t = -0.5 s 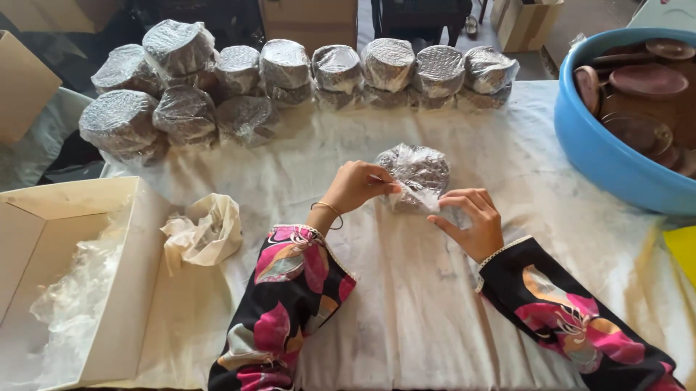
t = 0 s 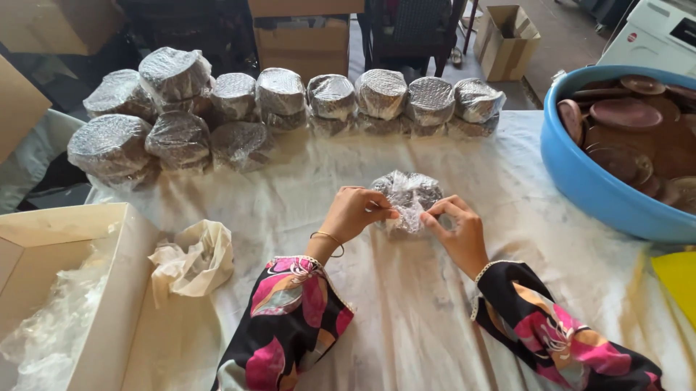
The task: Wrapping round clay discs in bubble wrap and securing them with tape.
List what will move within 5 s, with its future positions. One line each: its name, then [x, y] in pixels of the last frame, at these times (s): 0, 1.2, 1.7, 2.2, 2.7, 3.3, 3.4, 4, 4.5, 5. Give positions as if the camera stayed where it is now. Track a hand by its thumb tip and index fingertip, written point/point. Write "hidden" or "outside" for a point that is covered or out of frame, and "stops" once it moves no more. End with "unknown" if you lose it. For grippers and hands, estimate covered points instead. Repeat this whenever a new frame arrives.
small clear piece of tape with bubble wrap scrap: [409, 218] [391, 208] [398, 214] [398, 212] [399, 210] [394, 208] [396, 209] [398, 212] stops
left hand: [396, 214]/[389, 210] [402, 218]/[398, 183] [399, 209]/[384, 186] [399, 205]/[381, 196] [398, 203]/[382, 197] [399, 203]/[386, 194] [397, 205]/[391, 194] [397, 210]/[390, 206] [399, 207]/[390, 205] [398, 209]/[396, 201]
right hand: [424, 215]/[429, 214] [410, 216]/[410, 215] [407, 216]/[410, 212] [405, 214]/[404, 205] [405, 215]/[405, 202] [408, 214]/[406, 206] [409, 214]/[406, 206] [408, 215]/[403, 203] [412, 209]/[411, 205] [405, 211]/[416, 209]

